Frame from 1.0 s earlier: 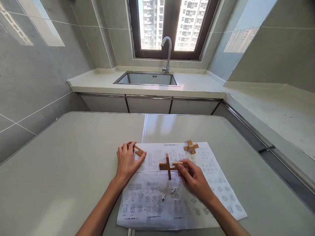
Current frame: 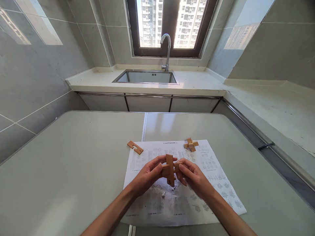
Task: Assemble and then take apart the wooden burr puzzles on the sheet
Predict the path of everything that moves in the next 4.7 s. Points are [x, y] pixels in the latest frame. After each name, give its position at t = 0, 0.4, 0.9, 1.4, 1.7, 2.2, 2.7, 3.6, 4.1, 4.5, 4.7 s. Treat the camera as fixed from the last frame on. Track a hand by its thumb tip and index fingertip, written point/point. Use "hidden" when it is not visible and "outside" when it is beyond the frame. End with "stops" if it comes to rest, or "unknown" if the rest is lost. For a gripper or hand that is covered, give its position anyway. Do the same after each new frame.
flat slotted wooden plank: [170, 170] [163, 168] [152, 158] [129, 146] hidden hidden hidden [131, 153] stops
flat notched wooden plank: [175, 168] [173, 168] [176, 159] [173, 160] [166, 157] [144, 146] [138, 144] [140, 143] stops
left hand: [163, 165]/[175, 160] [160, 159]/[168, 157] [151, 150]/[156, 146] [127, 142]/[130, 136] [125, 146]/[128, 137] [130, 155]/[131, 139] [132, 152]/[132, 141] [156, 177]/[158, 184] [155, 178]/[160, 184] stops
right hand: [179, 165]/[176, 171] [179, 165]/[177, 171] [185, 159]/[183, 165] [179, 161]/[179, 165] [172, 157]/[172, 161] [147, 145]/[148, 148] [142, 147]/[144, 149] [170, 161]/[168, 163] stops

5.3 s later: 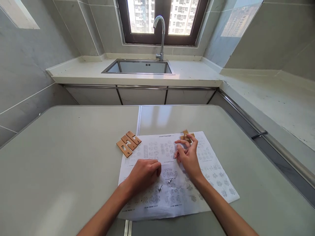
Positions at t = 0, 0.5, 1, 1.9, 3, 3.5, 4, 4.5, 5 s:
thick notched wooden bar: [187, 136] [182, 137] [163, 152] [160, 154] [154, 147] [158, 149] [161, 152] [171, 153] [174, 155]
thick notched wooden bar: [186, 134] [183, 133] [164, 154] [161, 158] [150, 150] [156, 154] [159, 158] [158, 152] [159, 162]
thick notched wooden bar: [188, 138] [183, 135] [162, 157] [161, 162] [163, 158] [163, 163] stops
left hand: [150, 170]/[156, 176] [150, 171]/[156, 177] [165, 168]/[161, 146] [168, 172]/[158, 152] [154, 156]/[151, 142] [159, 159]/[157, 145] [166, 168]/[162, 148] [163, 165]/[158, 145] [162, 173]/[159, 155]
right hand: [178, 144]/[185, 136] [180, 142]/[180, 139] [172, 152]/[170, 159] [161, 160]/[162, 154] [163, 163]/[158, 152] [157, 171]/[157, 153] [164, 159]/[160, 160] [175, 155]/[170, 164] [175, 158]/[178, 160]

